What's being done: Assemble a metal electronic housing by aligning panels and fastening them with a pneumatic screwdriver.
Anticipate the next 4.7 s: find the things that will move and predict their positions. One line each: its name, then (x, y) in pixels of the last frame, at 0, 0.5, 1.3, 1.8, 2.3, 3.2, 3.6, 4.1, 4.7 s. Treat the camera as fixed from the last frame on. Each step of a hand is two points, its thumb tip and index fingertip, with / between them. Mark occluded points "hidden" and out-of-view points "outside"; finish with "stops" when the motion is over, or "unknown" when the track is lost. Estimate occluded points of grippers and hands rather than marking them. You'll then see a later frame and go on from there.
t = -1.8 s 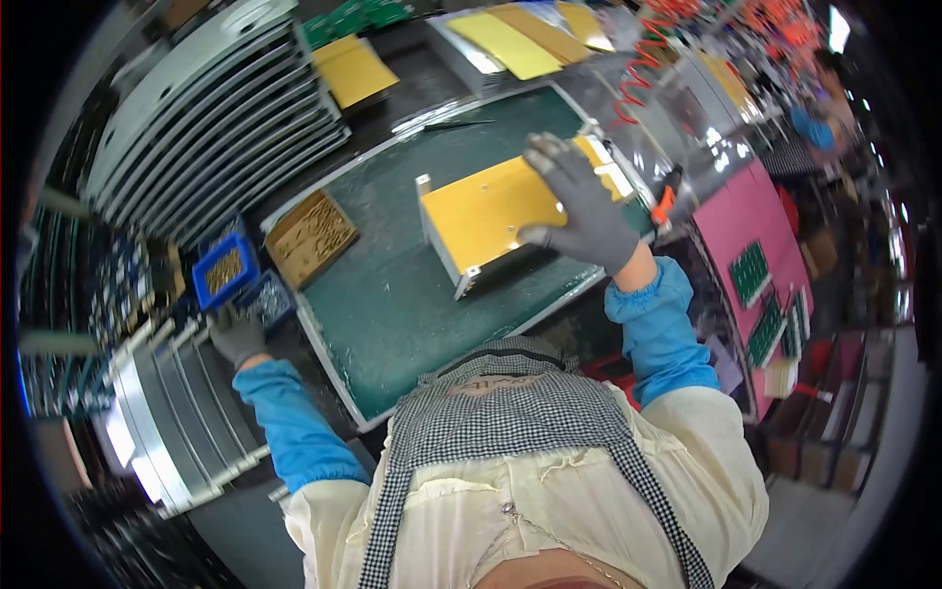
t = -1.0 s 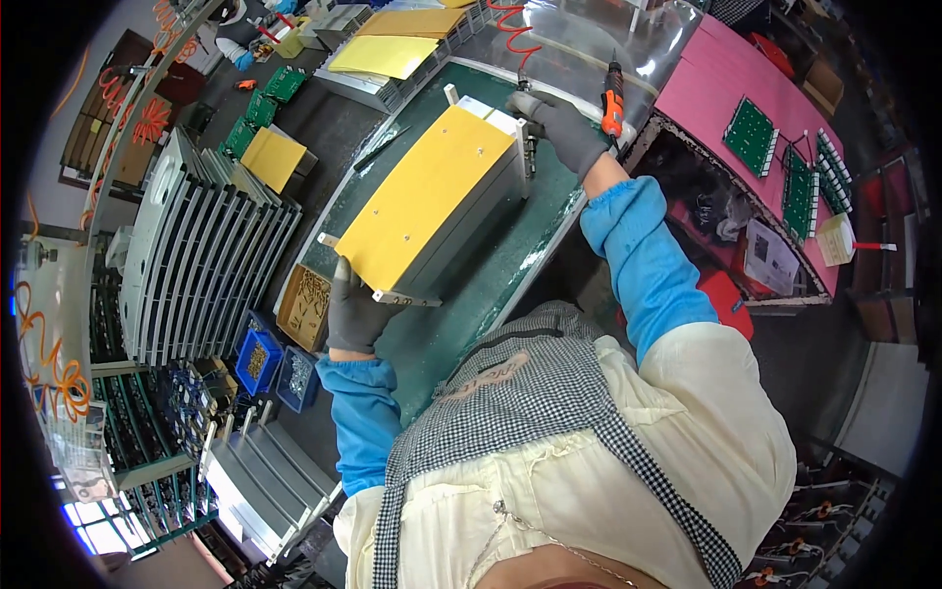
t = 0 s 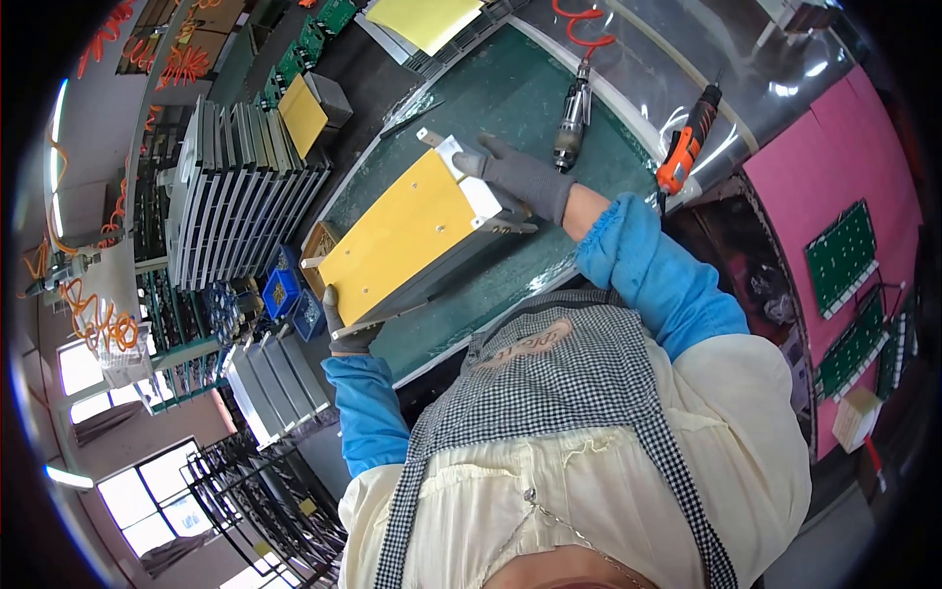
yellow-topped metal housing assembly: (405, 239) (409, 244) (418, 239) (417, 238) (424, 234) outside outside stops
left hand: (330, 290)/(358, 262) (328, 279)/(348, 263) (335, 288)/(370, 264) (334, 286)/(365, 264) (332, 293)/(358, 258) outside outside (585, 137)/(591, 139) (430, 330)/(442, 317)
right hand: (460, 163)/(480, 147) (430, 178)/(469, 111) (451, 170)/(484, 145) (464, 172)/(464, 154) (492, 161)/(495, 130) (805, 52)/(790, 46) (783, 2)/(768, 2) outside (434, 189)/(435, 181)

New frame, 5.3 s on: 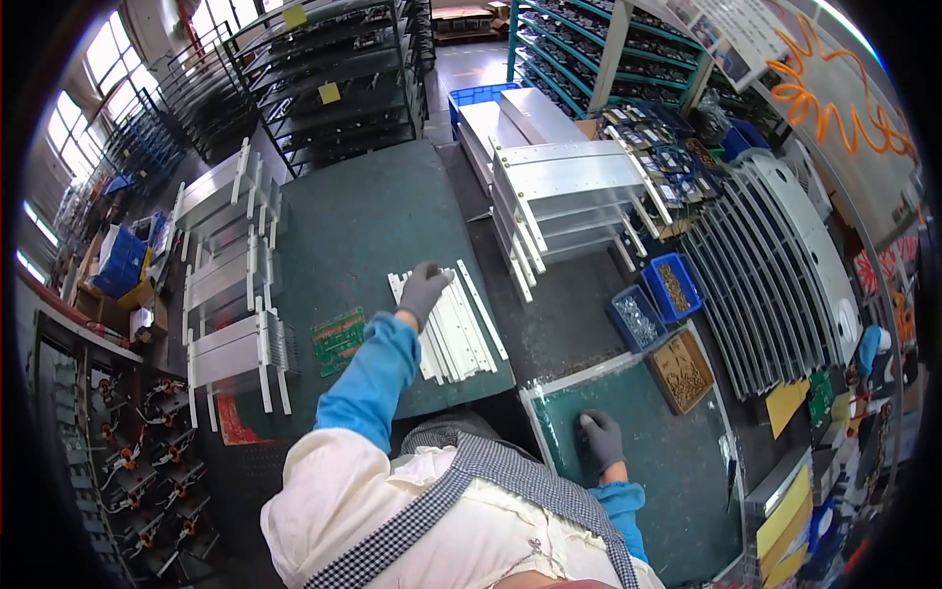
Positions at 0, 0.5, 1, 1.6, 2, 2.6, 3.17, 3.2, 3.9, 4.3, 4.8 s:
finned aluminium heat sink: (486, 124) (486, 124) (474, 131) (476, 137) (422, 172) (594, 326) (710, 534) (707, 535) (714, 554) (718, 565) (723, 568)
finned aluminium heat sink: hidden hidden (478, 144) (477, 149) (422, 194) (563, 314) (705, 505) (703, 506) (706, 535) (706, 543) (708, 546)
left hand: (449, 272)/(439, 264) (523, 184)/(514, 153) (471, 175)/(468, 152) (464, 149)/(471, 160) (400, 216)/(413, 212) (502, 391)/(515, 334) (649, 534)/(672, 499) (647, 532)/(668, 498) (714, 546)/(732, 532) (691, 554)/(734, 533) (695, 557)/(735, 535)
right hand: (581, 422)/(578, 416) (601, 428)/(597, 429) (600, 423)/(595, 427) (599, 425)/(594, 429) (597, 424)/(592, 426) (576, 386)/(638, 318) (703, 564)/(738, 498) (704, 565)/(736, 498) (706, 542)/(710, 490) (687, 527)/(693, 511) (671, 581)/outside

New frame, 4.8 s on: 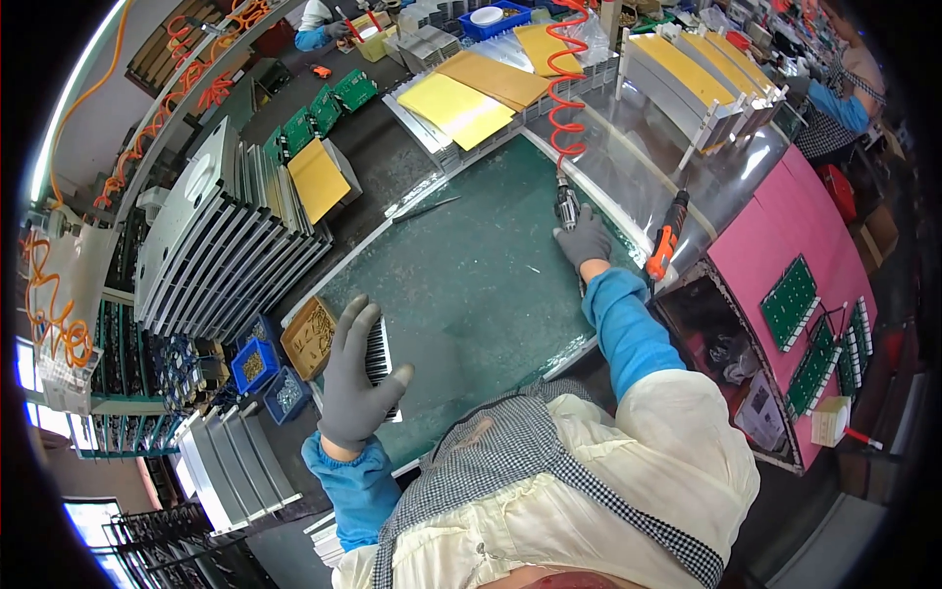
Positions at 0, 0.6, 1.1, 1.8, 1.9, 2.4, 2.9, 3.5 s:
finned aluminium heat sink: (380, 365) (379, 360) (380, 366) (354, 374) (353, 370) (360, 368) (347, 378) (348, 380)
finned aluminium heat sink: (384, 362) (383, 359) (383, 361) (363, 361) (370, 356) (434, 312) (494, 267) (513, 254)
silver pneumatic screwdriver: (568, 211) (599, 165) stops
left hand: (406, 372)/(376, 308) (404, 372)/(371, 307) (401, 373)/(366, 314) (327, 352)/(326, 319) (329, 355)/(326, 321) (361, 347)/(329, 317) (343, 360)/(315, 331) (343, 362)/(318, 332)
right hand: (561, 232)/(589, 206) (593, 187)/(607, 166) (554, 190)/(567, 158) (365, 378)/(354, 312) (366, 375)/(362, 312) (477, 285)/(462, 262) (542, 229)/(537, 197) (469, 325)/(464, 268)

